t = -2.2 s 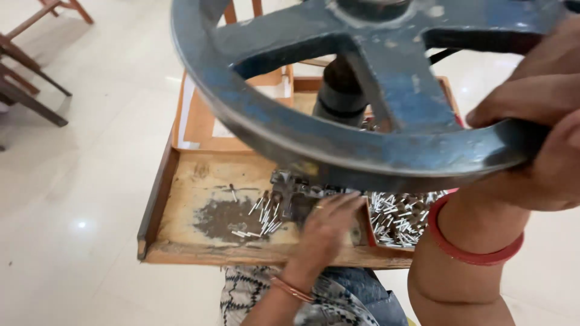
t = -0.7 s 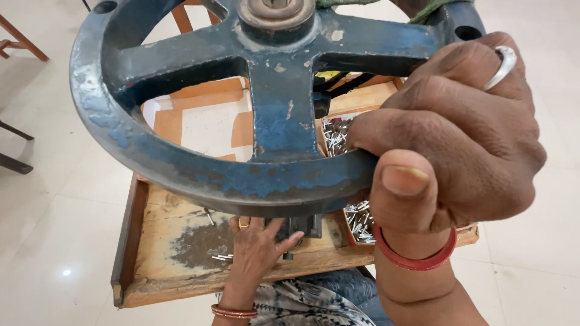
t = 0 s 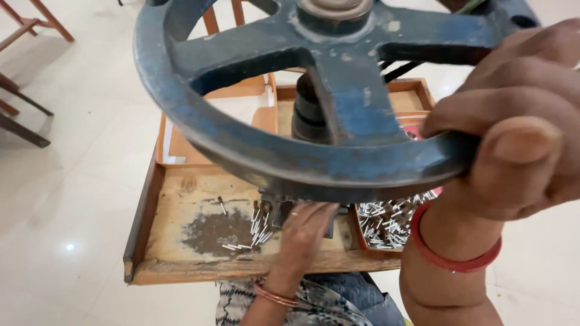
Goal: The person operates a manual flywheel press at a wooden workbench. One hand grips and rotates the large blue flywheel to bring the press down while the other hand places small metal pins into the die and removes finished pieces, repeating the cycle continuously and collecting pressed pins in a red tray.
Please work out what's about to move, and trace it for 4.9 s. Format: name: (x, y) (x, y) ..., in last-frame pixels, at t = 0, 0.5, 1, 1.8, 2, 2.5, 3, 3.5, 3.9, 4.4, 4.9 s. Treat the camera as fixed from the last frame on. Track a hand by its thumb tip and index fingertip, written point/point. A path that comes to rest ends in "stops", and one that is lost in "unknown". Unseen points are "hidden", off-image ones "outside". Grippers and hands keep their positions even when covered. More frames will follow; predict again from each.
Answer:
large blue flywheel: (337, 68) hidden hidden (327, 38) (341, 29) (376, 34) (363, 41) (369, 41) (395, 7) (333, 39) (363, 53)
small metal pin with brown tip: hidden hidden hidden hidden (265, 215) (316, 190) (314, 190) (316, 188) hidden hidden hidden
left hand: (332, 214)/(337, 200) (242, 213)/(237, 214) (220, 213)/(215, 207) (225, 228)/(217, 228) (262, 224)/(258, 217) (316, 199)/(305, 191) (325, 227)/(319, 192) (324, 224)/(315, 193) (320, 209)/(312, 186) (339, 204)/(345, 189) (229, 211)/(226, 210)

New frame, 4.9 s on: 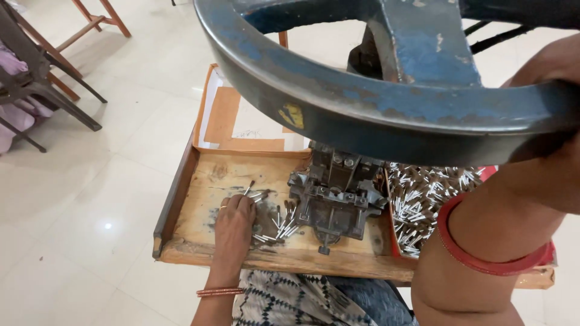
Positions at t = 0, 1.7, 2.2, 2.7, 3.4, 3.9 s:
large blue flywheel: (417, 50) hidden hidden (401, 38) (439, 6) hidden
left hand: (252, 205)/(249, 204) (358, 209)/(366, 195) (252, 196)/(250, 195) (344, 202)/(331, 194) (336, 226)/(336, 206) (356, 209)/(361, 197)

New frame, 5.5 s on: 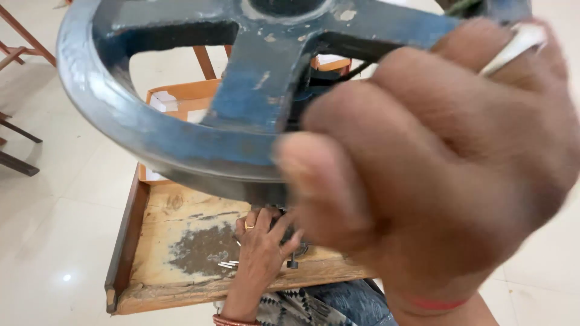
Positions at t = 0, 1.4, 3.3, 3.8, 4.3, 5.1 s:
large blue flywheel: (270, 62) hidden hidden hidden (239, 70) (276, 63)
small metal pin with brown tip: hidden hidden hidden hidden (270, 215) (289, 204)
left hand: (293, 239)/(284, 214) (206, 239)/(205, 235) (294, 219)/(292, 206) (203, 236)/(198, 233) (268, 226)/(263, 222) (305, 242)/(293, 207)

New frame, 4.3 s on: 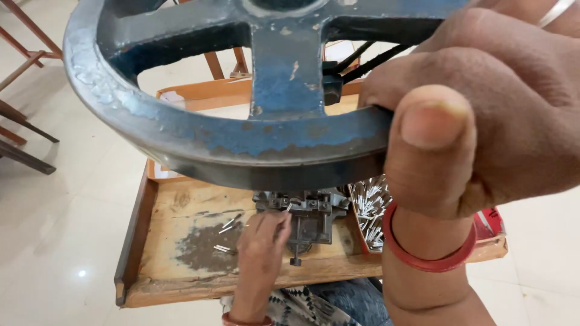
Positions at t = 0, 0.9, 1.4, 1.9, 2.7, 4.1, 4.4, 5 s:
large blue flywheel: (285, 59) (324, 53) (301, 45) (344, 59) (313, 53) (344, 55) (324, 60) (300, 63)
small metal pin with brown tip: (288, 207) (307, 198) hidden hidden hidden hidden hidden hidden
small metal pin with brown tip: hidden hidden hidden hidden (253, 203) (253, 203) (251, 195) (303, 204)
left hand: (285, 219)/(281, 214) (321, 236)/(311, 201) (307, 226)/(310, 208) (343, 227)/(338, 221) (308, 210)/(301, 208) (348, 225)/(345, 220) (252, 201)/(248, 191) (301, 212)/(297, 209)
right hand: (471, 94)/(429, 72) (490, 101)/(459, 81) (164, 121)/(234, 121) (408, 73)/(406, 93) (439, 97)/(401, 90) (432, 54)/(433, 65) (409, 100)/(410, 95) (415, 98)/(396, 81)

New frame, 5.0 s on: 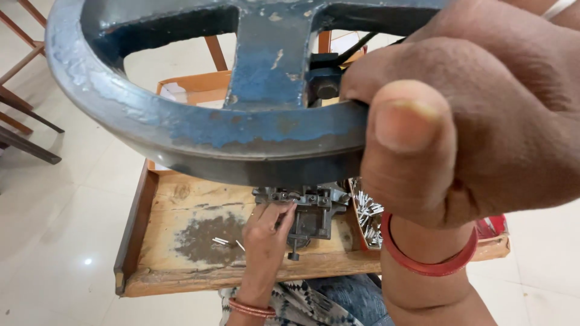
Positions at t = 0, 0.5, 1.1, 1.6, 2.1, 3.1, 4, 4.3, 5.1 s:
large blue flywheel: (270, 56) (273, 50) (278, 31) (282, 43) (287, 55) (300, 52) (271, 50) (305, 62) (288, 46)
small metal pin with brown tip: hidden hidden hidden hidden hidden (221, 234) (221, 234) (221, 234) (298, 200)
left hand: (291, 209)/(287, 207) (311, 231)/(295, 198) (308, 210)/(307, 196) (264, 234)/(261, 229) (218, 227)/(216, 221) (316, 235)/(305, 199) (306, 212)/(309, 196) (332, 234)/(332, 222) (299, 209)/(293, 207)
right hand: (389, 93)/(374, 75) (438, 102)/(397, 81) (306, 108)/(332, 102) unknown

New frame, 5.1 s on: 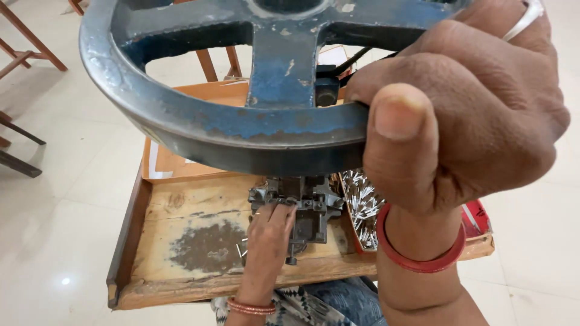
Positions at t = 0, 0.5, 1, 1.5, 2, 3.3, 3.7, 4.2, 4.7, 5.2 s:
large blue flywheel: (284, 56) (286, 47) (252, 48) (288, 60) (307, 65) (278, 52) (285, 58) (291, 65) (282, 64) (250, 55)
left hand: (293, 212)/(287, 210) (308, 233)/(295, 201) (301, 216)/(295, 197) (312, 235)/(309, 234) (227, 232)/(222, 226) (304, 231)/(292, 198) (298, 227)/(290, 199) (332, 221)/(336, 202) (235, 228)/(230, 222) (288, 207)/(282, 205)
right hand: (395, 104)/(368, 84) (394, 91)/(377, 83) (117, 152)/(190, 137) unknown

